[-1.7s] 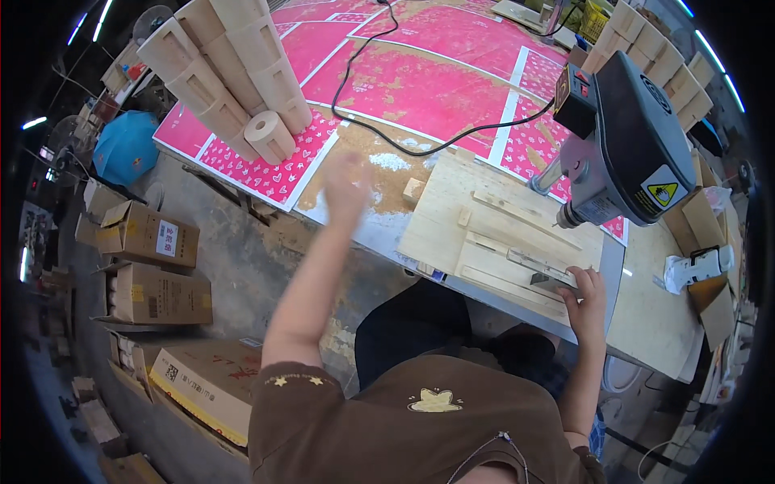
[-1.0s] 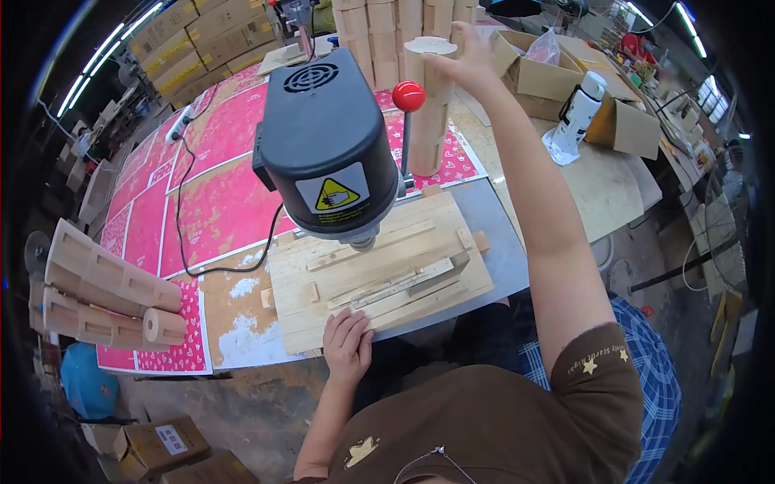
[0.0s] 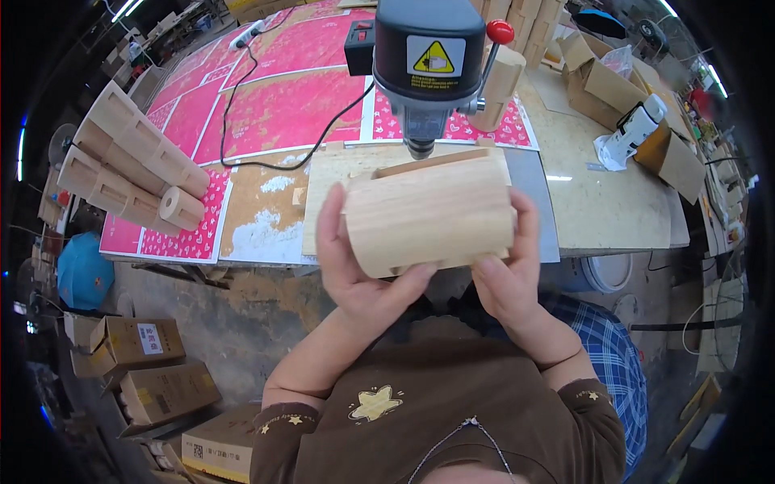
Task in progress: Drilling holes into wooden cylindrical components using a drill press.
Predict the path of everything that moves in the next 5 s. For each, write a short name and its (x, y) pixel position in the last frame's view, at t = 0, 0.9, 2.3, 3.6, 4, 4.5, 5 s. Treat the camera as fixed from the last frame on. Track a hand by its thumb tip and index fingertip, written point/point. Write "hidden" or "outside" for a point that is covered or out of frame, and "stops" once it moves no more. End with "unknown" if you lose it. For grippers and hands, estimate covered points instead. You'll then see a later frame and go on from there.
slotted wooden cylinder: (429, 215) (405, 228) (408, 228) (401, 186) (403, 186) (417, 184) (428, 184)
wooden sliding jig with metal guide: (435, 221) (439, 230) (427, 233) (433, 192) (432, 192) (445, 190) (452, 192)
drill press feed lever with red knob: (496, 44) (496, 44) (496, 44) (502, 61) (489, 143) (507, 72) (492, 133)
left hand: (436, 265)/(335, 184) (388, 217)/(365, 198) (323, 201)/(319, 191) (387, 219)/(375, 191) (388, 218)/(377, 191) (399, 218)/(387, 187) (412, 217)/(398, 184)
right hand: (474, 260)/(499, 180) (456, 226)/(461, 204) (471, 230)/(473, 209) (504, 25)/(503, 38) (486, 177)/(482, 167) (510, 43)/(509, 49) (492, 150)/(491, 155)

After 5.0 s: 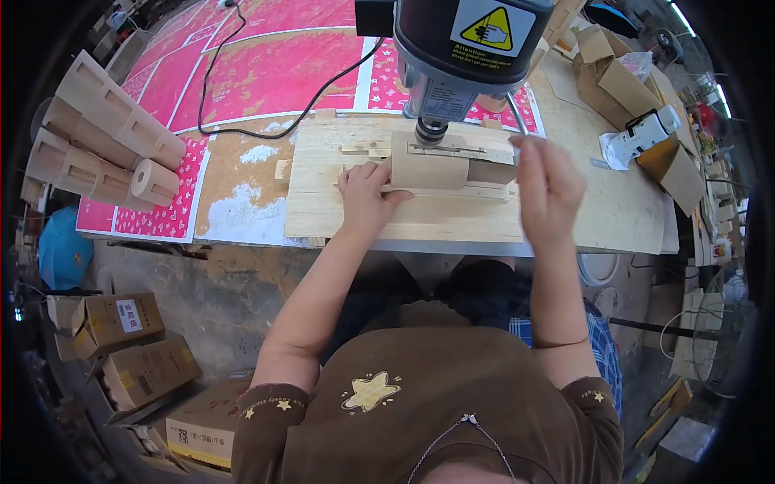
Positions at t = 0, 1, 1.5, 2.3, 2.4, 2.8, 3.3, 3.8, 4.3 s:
slotted wooden cylinder: (429, 162) (426, 163) (333, 205) (431, 189) (422, 178) (400, 160) (400, 158) (406, 160) (394, 160)
wooden sliding jig with metal guide: (453, 173) (449, 171) (426, 212) (448, 200) (440, 190) (428, 170) (434, 170) (437, 170) (428, 171)
drill press feed lever with red knob: (519, 122) (524, 42) (524, 42) (524, 42) (524, 42) (524, 42) (533, 34) (513, 118) (531, 64)
left hand: (409, 197)/(396, 160) (404, 193)/(396, 167) (313, 202)/(306, 208) (405, 217)/(387, 185) (400, 214)/(383, 175) (383, 198)/(369, 161) (379, 190)/(373, 169) (384, 195)/(375, 171) (373, 194)/(365, 169)
right hand: (520, 143)/(516, 148) (481, 169)/(488, 151) (478, 203)/(489, 188) (485, 205)/(494, 183) (476, 197)/(486, 175) (456, 167)/(461, 145) outside/(541, 1) (517, 146)/(513, 142) (548, 19)/(555, 28)

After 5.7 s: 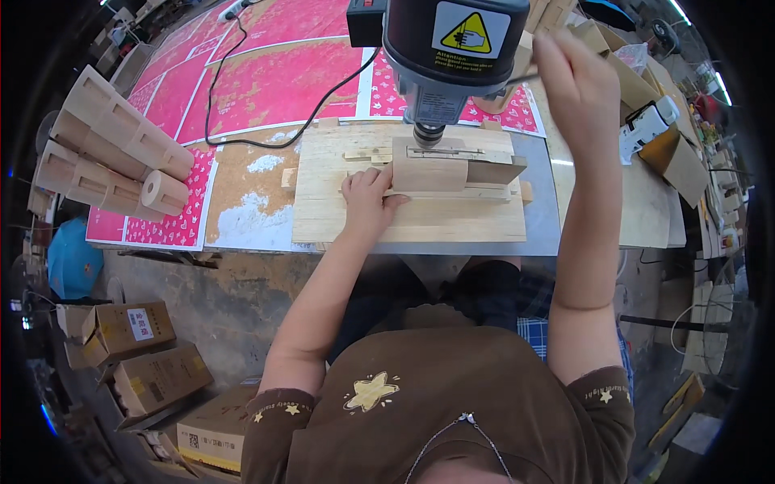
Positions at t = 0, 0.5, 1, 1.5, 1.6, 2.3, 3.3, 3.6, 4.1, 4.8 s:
slotted wooden cylinder: (430, 166) (431, 166) (429, 166) (363, 212) (324, 236) (406, 223) (399, 165) (400, 165) (401, 164) (426, 166)
wooden sliding jig with metal guide: (455, 174) (455, 175) (454, 174) (427, 213) (434, 221) (432, 223) (434, 173) (435, 172) (436, 172) (455, 176)
drill press feed lever with red knob: (528, 77) (499, 132) (532, 18) (532, 18) (532, 18) (532, 18) (537, 21) (534, 82) (500, 127) (519, 98)
left hand: (403, 199)/(394, 164) (406, 196)/(396, 168) (407, 194)/(398, 170) (338, 236)/(325, 219) (303, 250)/(288, 236) (387, 218)/(377, 223) (386, 200)/(371, 164) (386, 200)/(372, 166) (386, 200)/(373, 165) (410, 201)/(394, 163)
right hand: (534, 42)/(538, 51) (483, 161)/(483, 156) (513, 52)/(508, 49) (474, 204)/(484, 190) (487, 213)/(496, 200) (470, 214)/(473, 193) outside/(532, 2) (549, 51)/(548, 61) (487, 158)/(483, 147) (536, 84)/(544, 107)

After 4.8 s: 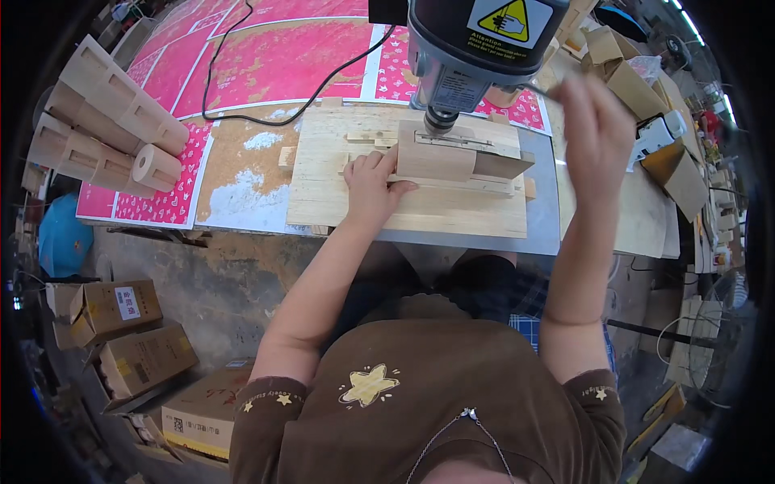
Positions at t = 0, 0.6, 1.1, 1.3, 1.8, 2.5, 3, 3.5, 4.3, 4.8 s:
slotted wooden cylinder: (436, 152) (435, 152) (435, 152) (392, 162) (244, 198) (130, 149) stops
slotted wooden cylinder: (546, 55) (546, 55) (546, 55) (546, 55) (546, 55) (546, 55) (546, 55) (535, 60) (393, 212) (368, 203)
wooden sliding jig with metal guide: (461, 166) (461, 165) (458, 164) (446, 180) (426, 211) (427, 212) (439, 198) (458, 201) (477, 213) (437, 204)
drill press feed lever with red knob: (545, 93) (542, 100) (569, 20) stops
left hand: (413, 187)/(400, 147) (411, 188)/(399, 148) (406, 178)/(401, 155) (366, 190)/(362, 166) (231, 196)/(224, 200) (131, 136)/(121, 134) (366, 224)/(366, 205) (397, 230)/(400, 210) (366, 200)/(333, 154) (351, 181)/(327, 169)
right hand: (562, 83)/(566, 106) (546, 107)/(554, 104) (495, 148)/(498, 130) (495, 177)/(497, 160) (484, 206)/(488, 186) (485, 212)/(490, 193) (491, 189)/(497, 156) (523, 49)/(559, 40) (453, 256)/(490, 165) (485, 196)/(496, 174)

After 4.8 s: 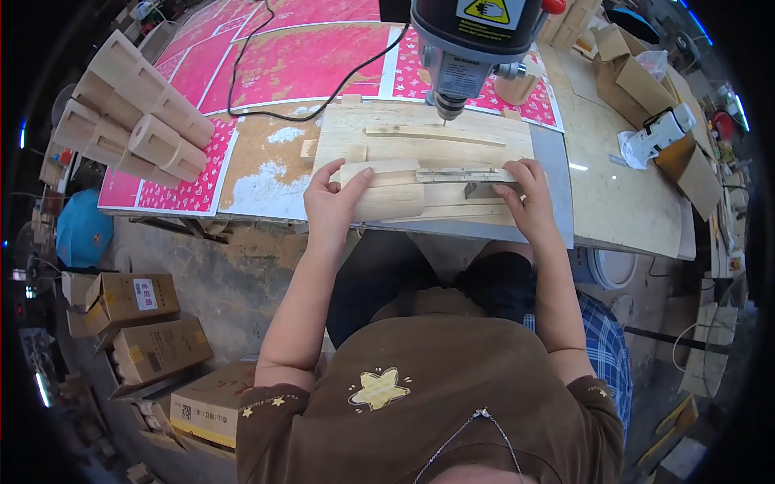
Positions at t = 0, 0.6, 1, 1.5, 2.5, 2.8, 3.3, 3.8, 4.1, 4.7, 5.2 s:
slotted wooden cylinder: (383, 190) (438, 152) (424, 143) (419, 145) (450, 147) (449, 148) (447, 149) (447, 150) (433, 151) (381, 186) (441, 172)
wooden sliding jig with metal guide: (451, 195) (456, 162) (449, 152) (450, 156) (475, 158) (472, 158) (468, 159) (469, 160) (464, 159) (449, 195) (457, 181)
drill press feed lever with red knob: (550, 11) (550, 11) (550, 11) (545, 45) (549, 18) (536, 71) (521, 110) (550, 10) stops
left hand: (367, 170)/(345, 160) (426, 194)/(402, 152) (403, 175)/(395, 150) (399, 180)/(392, 148) (423, 178)/(413, 143) unknown
right hand: (497, 187)/(506, 165) (495, 160)/(507, 137) (488, 146)/(500, 124) (553, 15)/(554, 23) outside/(551, 2) (556, 70)/(551, 76) (505, 142)/(504, 131) (528, 20)/(537, 15) (495, 163)/(502, 147) (500, 195)/(506, 177) (497, 185)/(501, 164)

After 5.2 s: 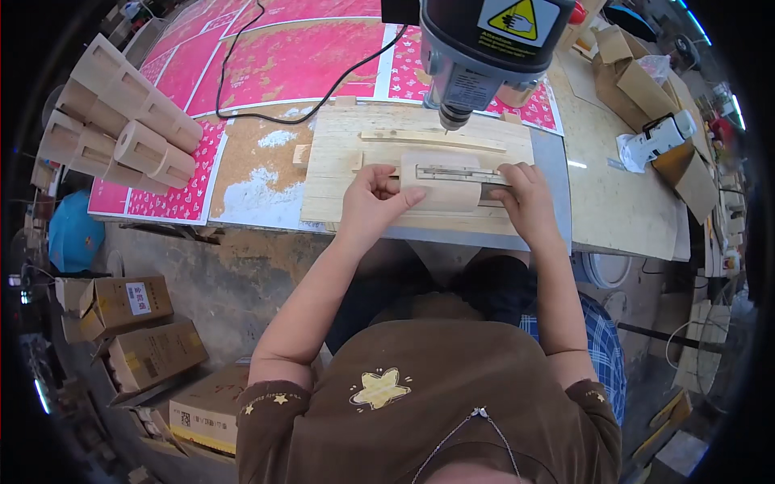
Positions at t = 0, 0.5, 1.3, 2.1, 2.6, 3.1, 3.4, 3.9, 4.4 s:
slotted wooden cylinder: (440, 181) (422, 151) (421, 152) (451, 153) (448, 153) (447, 153) (447, 152) (286, 192) (385, 205)
wooden sliding jig with metal guide: (455, 190) (446, 160) (454, 163) (478, 167) (471, 164) (475, 164) (470, 162) (442, 208) (437, 211)
drill press feed lever with red knob: (575, 16) (562, 51) (534, 111) (576, 25) (525, 131) (563, 35) (573, 18) stops
left hand: (416, 187)/(400, 184) (403, 185)/(388, 144) (401, 185)/(389, 146) (429, 183)/(417, 151) (428, 185)/(417, 148) (427, 185)/(417, 149) (421, 176)/(415, 156) (263, 203)/(262, 200) (362, 192)/(358, 208)
right hand: (496, 193)/(501, 172) (480, 158)/(483, 136) (543, 140)/(533, 139) outside/(562, 6) (506, 154)/(505, 150) outside/(567, 3) (500, 144)/(510, 131) (495, 206)/(501, 187) (476, 209)/(481, 190)

